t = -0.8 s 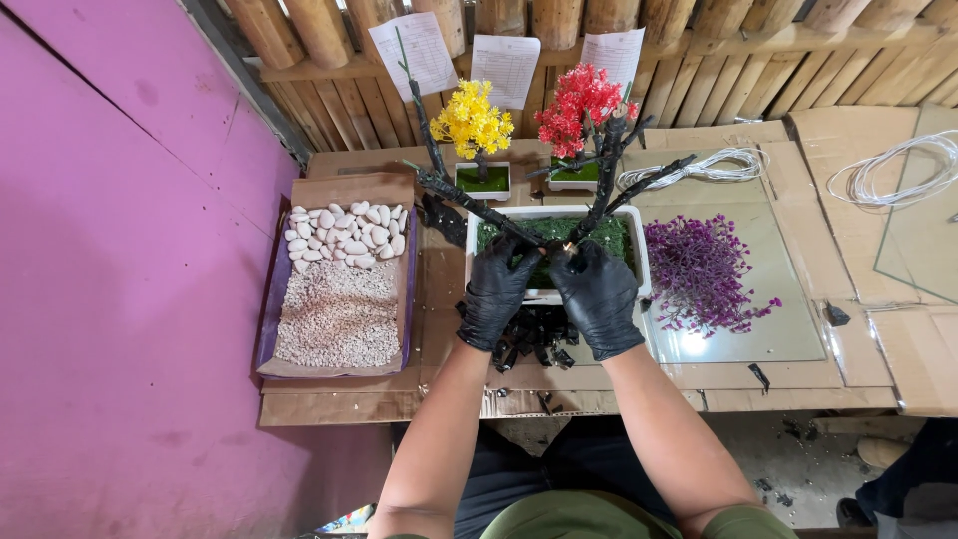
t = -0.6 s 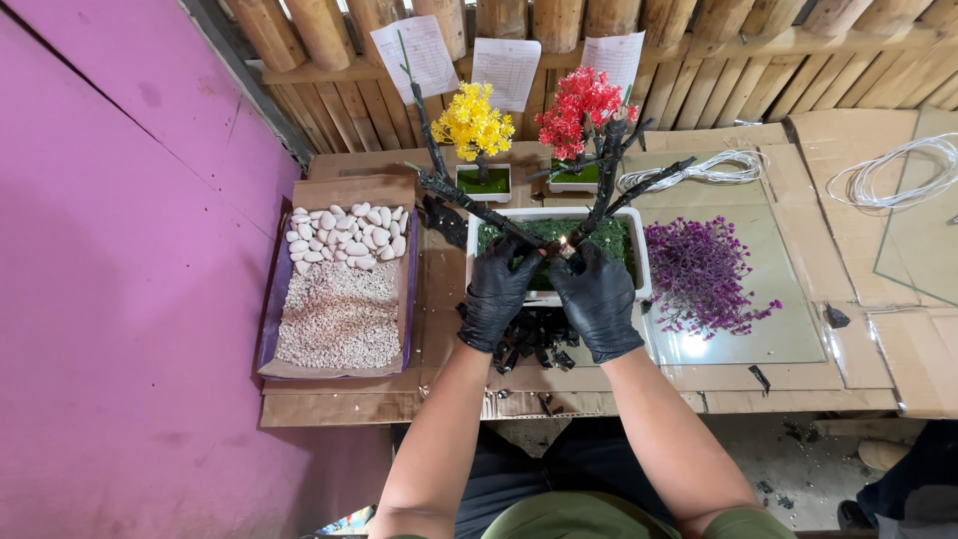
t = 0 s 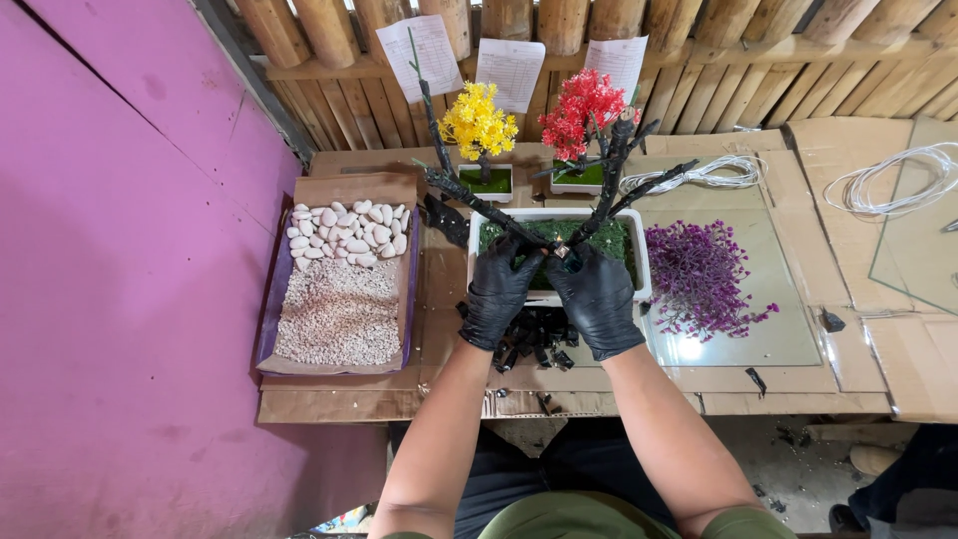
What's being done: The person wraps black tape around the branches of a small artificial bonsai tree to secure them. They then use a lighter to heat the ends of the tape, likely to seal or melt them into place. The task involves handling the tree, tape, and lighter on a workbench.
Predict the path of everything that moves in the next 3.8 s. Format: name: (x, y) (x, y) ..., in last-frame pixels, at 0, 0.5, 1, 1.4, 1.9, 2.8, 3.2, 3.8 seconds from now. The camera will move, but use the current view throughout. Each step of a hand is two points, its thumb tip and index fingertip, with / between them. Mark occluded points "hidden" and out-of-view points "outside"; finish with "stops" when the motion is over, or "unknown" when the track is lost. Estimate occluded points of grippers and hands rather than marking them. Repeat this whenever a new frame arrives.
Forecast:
blue lighter: (567, 258) (584, 275) (569, 303) (578, 287) (631, 354) (629, 338) (624, 345) (635, 380)
left hand: (548, 244)/(543, 238) (550, 243)/(544, 238) (550, 244)/(543, 238) (549, 241)/(543, 236) (547, 254)/(545, 240) (518, 323)/(521, 311) (541, 397)/(532, 358) (593, 396)/(588, 382)
right hand: (544, 256)/(562, 255) (561, 273)/(568, 267) (550, 292)/(553, 283) (551, 285)/(557, 268) (608, 359)/(611, 340) (627, 351)/(631, 318) (625, 350)/(628, 321) (655, 402)/(597, 388)

